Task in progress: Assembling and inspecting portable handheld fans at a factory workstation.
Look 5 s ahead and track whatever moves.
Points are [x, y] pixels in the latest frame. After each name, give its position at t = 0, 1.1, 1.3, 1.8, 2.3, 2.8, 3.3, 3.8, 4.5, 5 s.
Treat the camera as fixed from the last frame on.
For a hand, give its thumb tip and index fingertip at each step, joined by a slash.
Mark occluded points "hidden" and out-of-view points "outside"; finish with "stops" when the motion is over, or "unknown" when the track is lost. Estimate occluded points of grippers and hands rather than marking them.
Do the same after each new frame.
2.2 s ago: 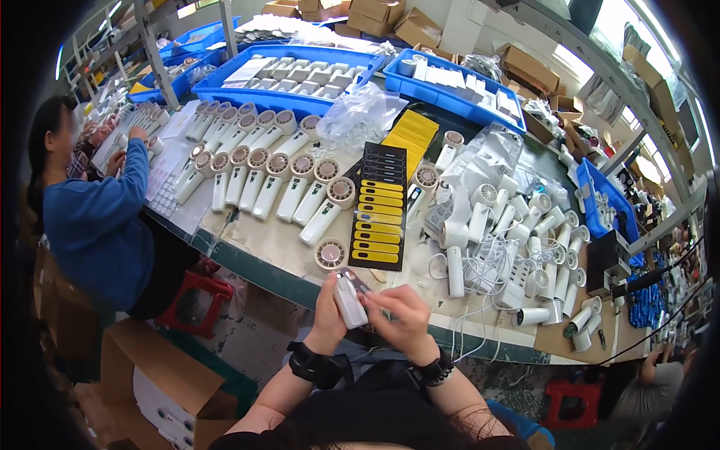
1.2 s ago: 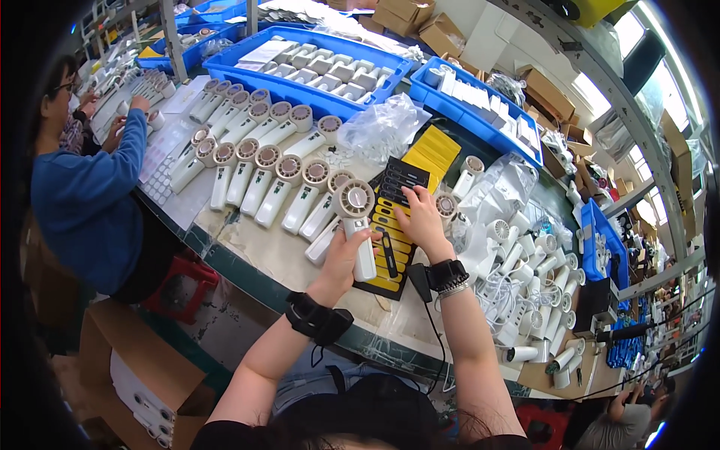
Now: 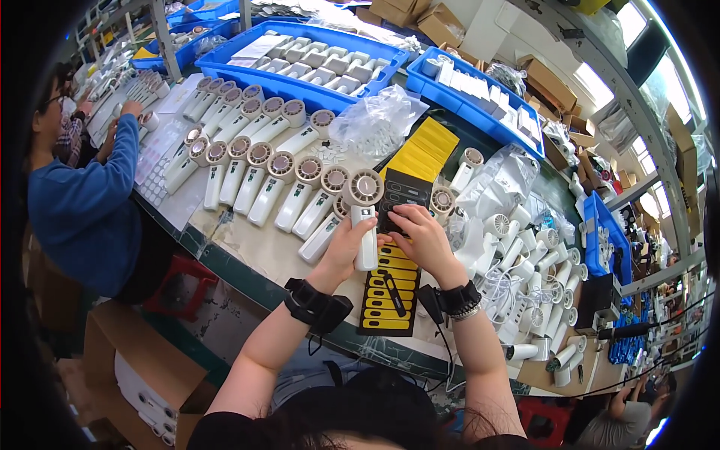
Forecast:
white handheld fan: [364, 219] [369, 235] [370, 235] [368, 235] [361, 244] [361, 276] [356, 295] [353, 302] stops
black panel label: hidden [396, 232] [398, 232] [394, 221] [399, 248] [386, 302] [390, 329] [365, 327] [359, 327] [356, 327]
left hand: [370, 219]/[374, 213] [377, 236]/[378, 227] [378, 238]/[379, 227] [377, 234]/[377, 225] [376, 252]/[374, 239] [384, 294]/[377, 270] [382, 314]/[372, 287] [328, 291]/[365, 283] [324, 295]/[359, 284] [324, 298]/[361, 286]
right hand: [397, 234]/[391, 214] [396, 236]/[396, 231] [397, 236]/[397, 232] [401, 217]/[402, 216] [406, 253]/[405, 248] [390, 316]/[387, 301] [398, 348]/[398, 334] [369, 350]/[373, 338] [359, 352]/[363, 341] unknown

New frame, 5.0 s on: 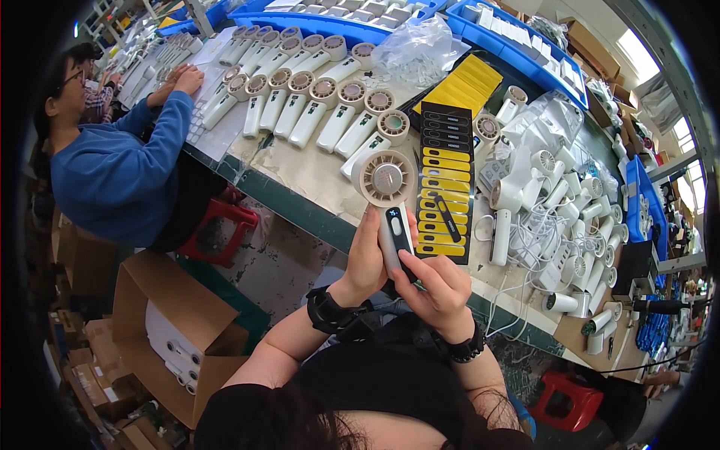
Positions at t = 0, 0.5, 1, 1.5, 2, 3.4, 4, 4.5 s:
left hand: [367, 204]/[406, 198] [368, 207]/[404, 199] [384, 215]/[401, 197] [395, 224]/[397, 196] [392, 222]/[400, 199] stops

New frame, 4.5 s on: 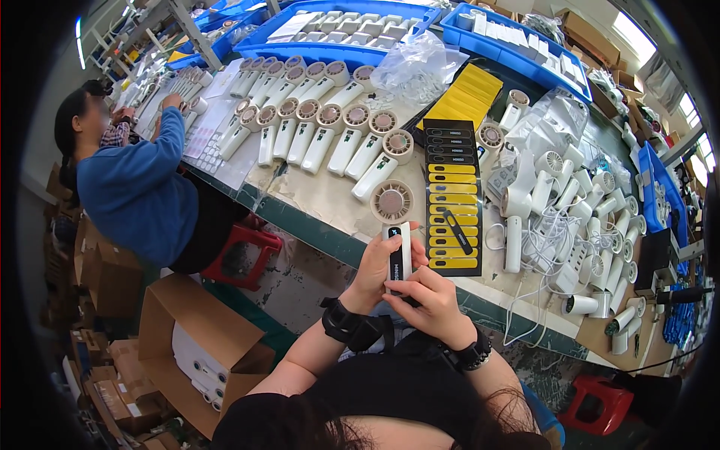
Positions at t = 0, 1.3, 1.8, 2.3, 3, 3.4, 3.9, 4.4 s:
white handheld fan: [396, 234] [400, 236] [402, 237] [402, 235] [399, 232] [394, 231] [411, 238] [412, 245]
black panel label: [396, 255] [400, 257] [401, 258] [404, 256] [402, 253] [400, 248] [412, 260] [407, 268]
left hand: [397, 236]/[416, 225] [404, 246]/[419, 227] [405, 247]/[420, 229] [400, 253]/[422, 223] [410, 249]/[415, 217] [406, 243]/[406, 215] [399, 228]/[426, 226] [405, 234]/[425, 232]

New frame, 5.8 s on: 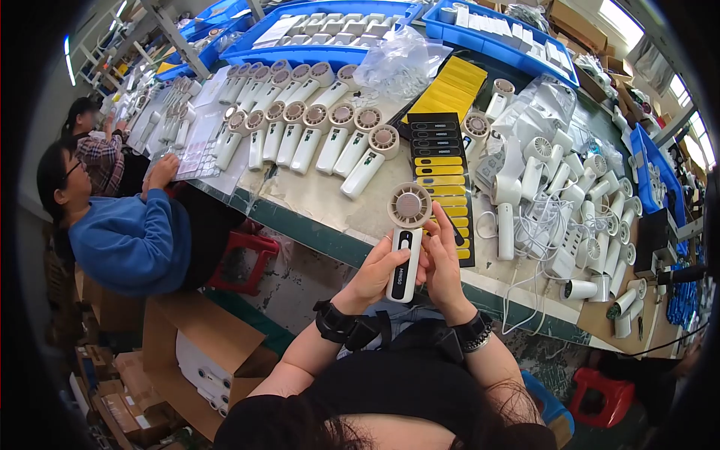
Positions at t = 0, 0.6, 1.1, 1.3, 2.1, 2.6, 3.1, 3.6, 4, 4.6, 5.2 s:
white handheld fan: [406, 241] [404, 239] [409, 242] [413, 246] [414, 241] [423, 261] [431, 278] [440, 282] [437, 279] stops
black panel label: [402, 264] [399, 263] [404, 266] [408, 270] [404, 265] [400, 287] [409, 311] [419, 316] [417, 312] [417, 308] [415, 305]
left hand: [406, 249]/[418, 233] [402, 249]/[414, 231] [408, 251]/[419, 236] [417, 259]/[420, 236] [412, 263]/[425, 243] [406, 285]/[450, 269] [416, 317]/[448, 289] [426, 323]/[456, 290] [430, 299]/[453, 292] [432, 301]/[455, 284] [425, 286]/[450, 280]
right hand: [435, 236]/[434, 205] [435, 237]/[430, 210] [427, 244]/[435, 208] [418, 250]/[435, 208] [438, 246]/[447, 201] [472, 305]/[484, 242] [457, 321]/[434, 293] [465, 324]/[441, 303] [460, 319]/[440, 299] [464, 324]/[442, 296] [466, 316]/[444, 288]

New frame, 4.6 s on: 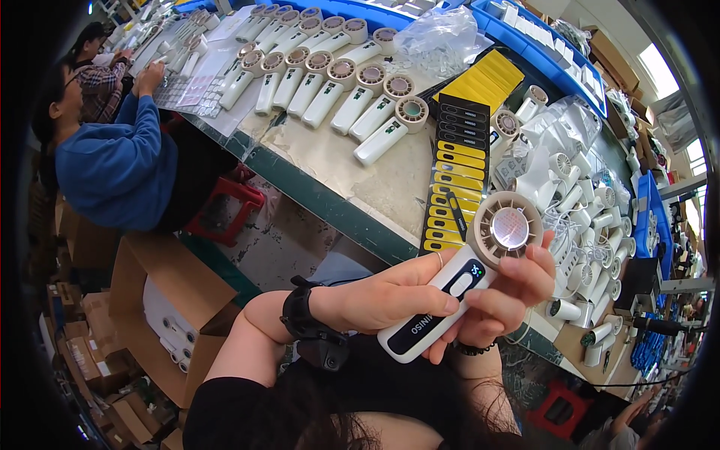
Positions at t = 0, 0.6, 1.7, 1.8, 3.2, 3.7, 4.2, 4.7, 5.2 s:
white handheld fan: [466, 277] [463, 274] [459, 261] [459, 260] [456, 254] [453, 249] [448, 247] [423, 222] [397, 209]
black panel label: [436, 306] [435, 303] [439, 288] [440, 287] [441, 284] [437, 277] [437, 274] [417, 249] [392, 234]
left hand: [457, 302]/[475, 285] [451, 284]/[471, 281] [444, 275]/[469, 283] [444, 275]/[469, 283] [452, 271]/[477, 267] [449, 264]/[478, 261] [452, 265]/[480, 242] [408, 246]/[456, 198] [385, 225]/[420, 200]
right hand: [492, 334]/[466, 298] [494, 326]/[471, 289] [489, 307]/[448, 271] [490, 304]/[447, 269] [490, 302]/[450, 268] [483, 293]/[449, 258] [492, 289]/[461, 242] [460, 260]/[446, 224] [421, 236]/[412, 213]

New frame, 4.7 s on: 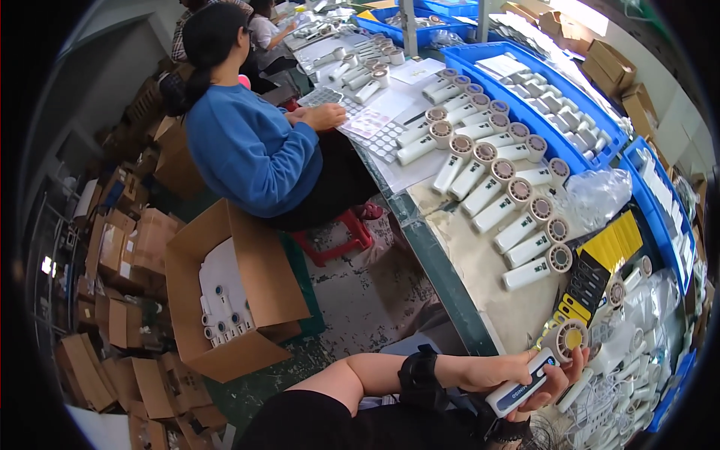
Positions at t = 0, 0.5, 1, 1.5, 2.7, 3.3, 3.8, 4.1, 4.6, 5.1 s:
white handheld fan: [540, 366] [523, 344] [523, 349] [522, 348] [527, 335] [527, 337] [530, 336] [532, 338] [530, 334] [531, 327]
black panel label: [525, 384] [509, 361] [509, 364] [509, 362] [514, 345] [513, 348] [517, 347] [516, 351] [512, 350] [516, 340]
left hand: [532, 386]/[571, 359] [515, 357]/[540, 344] [518, 356]/[536, 348] [520, 357]/[531, 355] [515, 342]/[522, 344] [515, 342]/[522, 346] [521, 342]/[527, 344] [524, 346]/[530, 343] [526, 342]/[526, 334] [532, 331]/[537, 335]
right hand: [547, 401]/[547, 369] [529, 373]/[527, 348] [528, 376]/[521, 356] [526, 374]/[517, 352] [525, 354]/[525, 339] [529, 354]/[524, 340] [532, 353]/[526, 340] [536, 357]/[536, 341] [535, 356]/[547, 338] [543, 358]/[558, 336]

